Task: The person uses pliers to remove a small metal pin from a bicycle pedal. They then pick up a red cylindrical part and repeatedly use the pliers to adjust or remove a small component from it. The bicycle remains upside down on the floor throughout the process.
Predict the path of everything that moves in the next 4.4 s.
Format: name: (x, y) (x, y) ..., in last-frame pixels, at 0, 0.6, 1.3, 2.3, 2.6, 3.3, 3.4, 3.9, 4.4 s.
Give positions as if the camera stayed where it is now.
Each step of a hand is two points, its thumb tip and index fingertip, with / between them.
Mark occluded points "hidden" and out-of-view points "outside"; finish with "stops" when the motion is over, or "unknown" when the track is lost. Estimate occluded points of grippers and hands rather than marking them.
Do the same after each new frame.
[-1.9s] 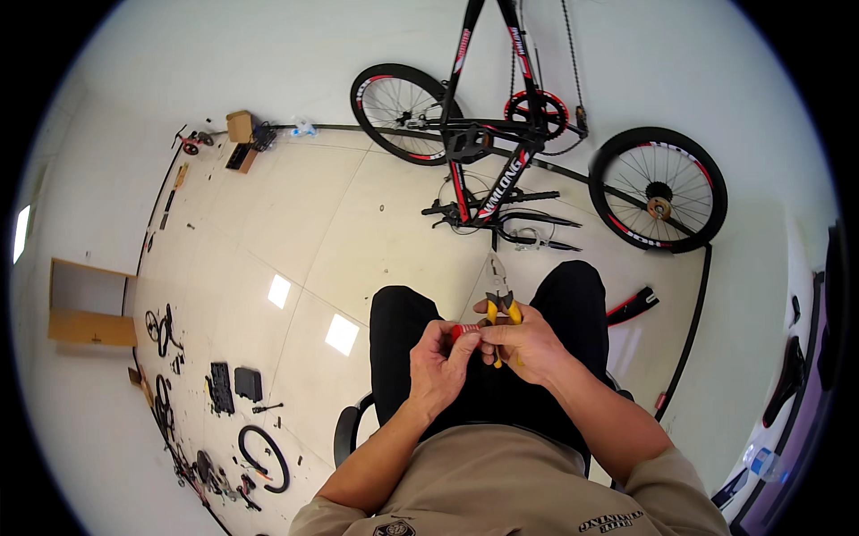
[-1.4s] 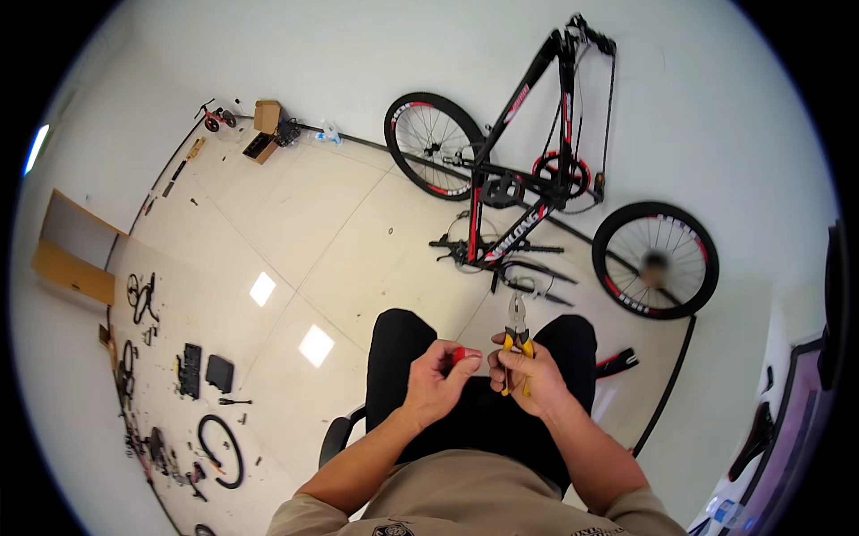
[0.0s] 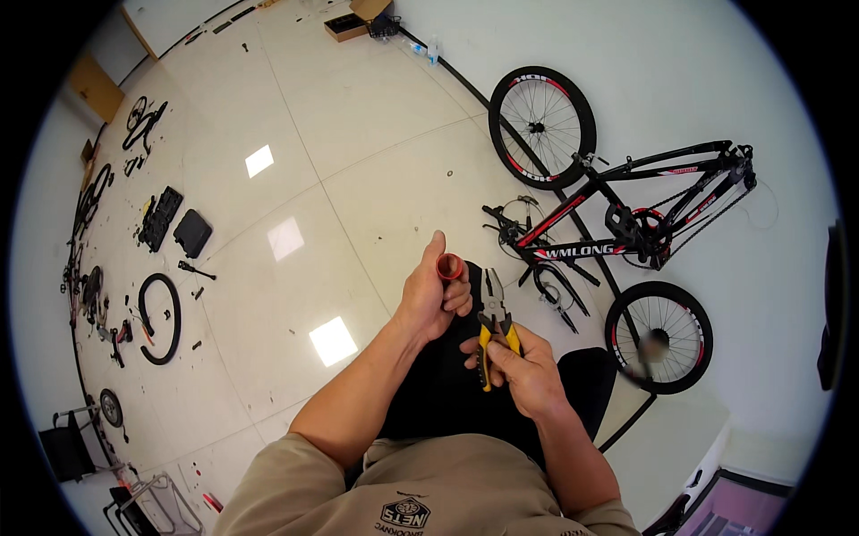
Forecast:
yellow-handled pliers: (497, 323) (484, 345) (490, 349) (496, 351) (500, 351) (500, 362) (501, 363) (517, 357) (528, 362)
red ribbed cylindrical part: (451, 267) (464, 281) (472, 297) (471, 294) (474, 305) (482, 310) (484, 312) (497, 314) hidden
left hand: (439, 230)/(459, 275) (455, 237)/(462, 284) (481, 261)/(471, 297) (470, 254)/(487, 291) (481, 264)/(484, 302) (483, 265)/(486, 305) (485, 266)/(489, 306) (501, 285)/(499, 308) (524, 297)/(511, 324)
right hand: (492, 341)/(479, 335) (484, 359)/(468, 352) (485, 369)/(474, 355) (482, 374)/(479, 358) (493, 381)/(478, 356) (487, 381)/(478, 366) (488, 383)/(479, 368) (504, 379)/(499, 363) (527, 371)/(526, 352)

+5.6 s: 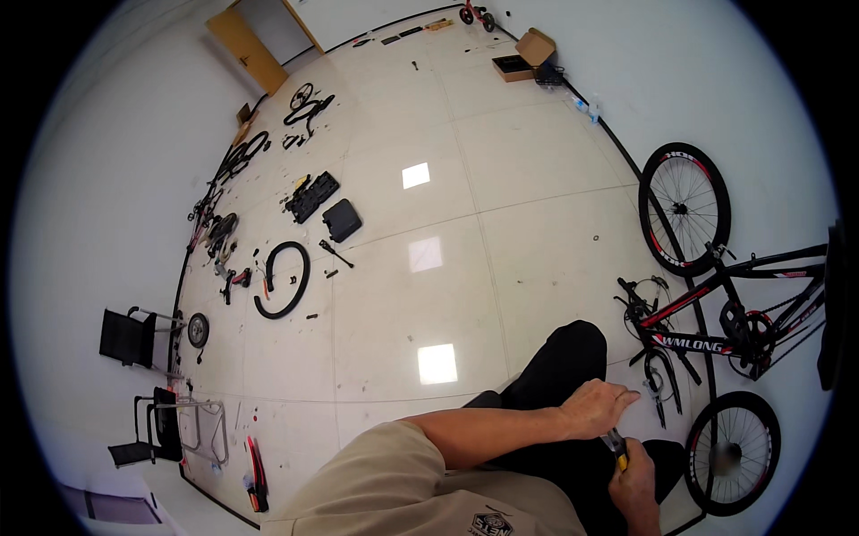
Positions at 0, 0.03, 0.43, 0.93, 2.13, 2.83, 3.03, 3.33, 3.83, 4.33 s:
yellow-handled pliers: (617, 448) (617, 448) (615, 448) (627, 441) (624, 437) (625, 439) (628, 439) (640, 436) (642, 435) (663, 435)
red ribbed cylindrical part: hidden hidden (620, 410) (637, 393) (634, 388) (629, 394) (626, 398) stops
left hand: (636, 393)/(616, 406) (636, 393)/(616, 407) (631, 393)/(633, 393) (634, 391)/(643, 386) (632, 384)/(644, 376) (630, 377)/(635, 393) (633, 376)/(636, 392) (632, 365)/(633, 394) stops
right hand: (617, 466)/(621, 444) (616, 467)/(620, 445) (604, 459)/(613, 449) (608, 447)/(612, 442) (613, 451)/(612, 442) (614, 450)/(609, 440) (618, 450)/(612, 442) (628, 447)/(627, 438) (628, 448)/(629, 438) (641, 452)/(652, 440)

